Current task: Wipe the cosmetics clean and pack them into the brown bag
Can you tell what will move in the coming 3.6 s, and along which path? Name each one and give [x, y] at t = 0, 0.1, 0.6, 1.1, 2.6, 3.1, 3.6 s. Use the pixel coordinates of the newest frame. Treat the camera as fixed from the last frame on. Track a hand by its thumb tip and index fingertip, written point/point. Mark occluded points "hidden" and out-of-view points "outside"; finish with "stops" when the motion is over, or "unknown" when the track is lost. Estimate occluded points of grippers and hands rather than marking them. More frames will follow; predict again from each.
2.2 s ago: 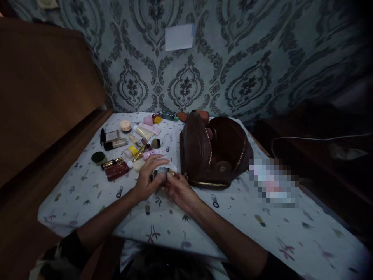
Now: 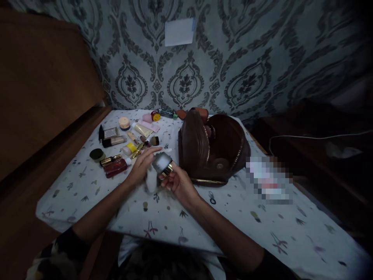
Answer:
white wipe: [152, 177] [152, 175] [153, 169] [155, 175] hidden [158, 187] [156, 193]
frosted jar with gold lid: [163, 164] [165, 163] [168, 162] [164, 169] [168, 170] [167, 179] [181, 171]
left hand: [154, 155]/[162, 150] [152, 154]/[160, 148] [153, 153]/[153, 152] [159, 158]/[165, 159] unknown
right hand: [171, 161]/[167, 171] [173, 160]/[166, 169] [173, 161]/[169, 169] [162, 174]/[165, 168] [159, 177]/[169, 158] [160, 184]/[159, 168] [168, 178]/[184, 151]

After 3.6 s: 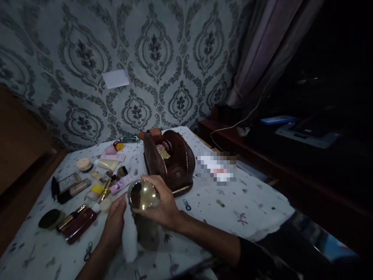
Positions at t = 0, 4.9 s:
white wipe: [129, 232] [58, 224]
left hand: [130, 194]/[134, 194] [51, 208]/[51, 214]

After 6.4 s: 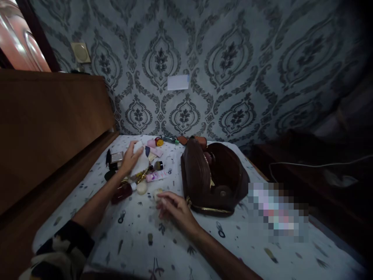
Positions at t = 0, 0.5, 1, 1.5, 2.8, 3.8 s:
white wipe: [138, 152] [161, 201] [154, 201] [160, 199] [161, 215] [170, 216]
beige jar with blue lid: [146, 152] [170, 191] [165, 190] [168, 193] [168, 199] [170, 198]
left hand: [141, 148]/[140, 144] [162, 180]/[161, 185] [154, 174]/[158, 183] [166, 188]/[166, 184] [163, 189]/[167, 186] [171, 206]/[169, 181]
right hand: [161, 198]/[156, 197] [167, 195]/[163, 186] [167, 195]/[167, 183] [165, 202]/[167, 184] [172, 193]/[167, 192] [178, 194]/[170, 188]

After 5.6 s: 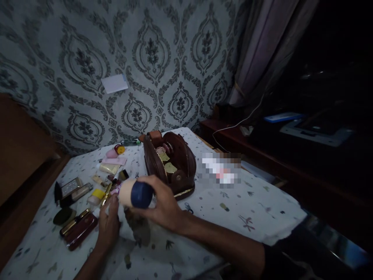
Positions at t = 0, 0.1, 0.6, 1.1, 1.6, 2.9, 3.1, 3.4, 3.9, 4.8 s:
white wipe: [122, 222] [124, 222] [129, 223] [132, 224] [131, 224] [57, 222] [35, 228] [37, 212] [77, 193] [60, 199]
beige jar with blue lid: [136, 194] [153, 166] [160, 141] hidden hidden [160, 144] stops
left hand: [115, 196]/[123, 194] [117, 194]/[124, 197] [123, 197]/[130, 203] [130, 202]/[133, 208] [129, 201]/[134, 207] [31, 209]/[54, 203] outside/[26, 211] [10, 198]/[29, 195] [79, 179]/[77, 180] [60, 184]/[53, 187]
right hand: [131, 210]/[134, 180] [144, 179]/[153, 151] [160, 148]/[158, 137] [161, 148]/[160, 143] [163, 147]/[159, 141] [121, 208]/[117, 200] [125, 210]/[119, 194] [131, 211]/[124, 201] [133, 210]/[126, 207] [133, 210]/[126, 211]

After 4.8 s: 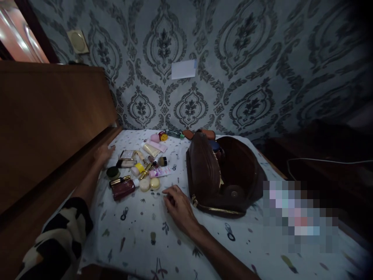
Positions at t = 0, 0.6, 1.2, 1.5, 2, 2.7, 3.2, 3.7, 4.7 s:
white wipe: [112, 158] [120, 157] [137, 153] [155, 147] [161, 145] [161, 145] hidden hidden [162, 141]
black cosmetic tube: hidden [124, 142] [139, 141] hidden hidden hidden [138, 152] stops
left hand: [115, 147]/[110, 147] [125, 146]/[122, 143] [140, 142]/[139, 139] [157, 135]/[158, 132] [165, 136]/[165, 132] [171, 134]/[169, 131] [184, 139]/[186, 136] [180, 140]/[183, 140] [164, 133]/[166, 131]
right hand: [167, 198]/[161, 195] [167, 198]/[160, 195] [167, 199]/[161, 196] [167, 200]/[161, 197] [167, 201]/[163, 199] [168, 200]/[164, 199] [168, 202]/[164, 201] [167, 201]/[163, 201] [166, 199]/[162, 198]

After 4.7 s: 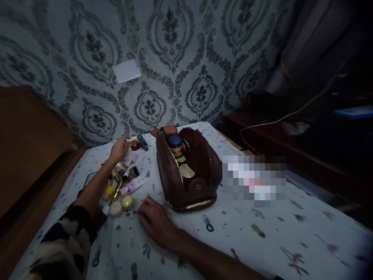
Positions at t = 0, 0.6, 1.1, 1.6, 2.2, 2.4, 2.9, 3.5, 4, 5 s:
white wipe: [128, 152] [125, 153] [120, 151] [136, 208] [131, 212] [129, 213] [135, 223] [129, 224] [134, 224] [132, 222]
small pink jar: hidden hidden [119, 143] [123, 164] [131, 212] [133, 208] [135, 205] [129, 212] stops
left hand: [127, 143]/[130, 139] [127, 147]/[124, 142] [125, 143]/[121, 138] [142, 201]/[140, 196] unknown
right hand: [141, 216]/[135, 217] [142, 218]/[136, 219] [141, 216]/[135, 214] [143, 196]/[139, 202] [135, 212]/[133, 213] [133, 215]/[133, 206] [140, 205]/[141, 202] [134, 216]/[134, 208] [140, 208]/[142, 204] [140, 206]/[138, 206]

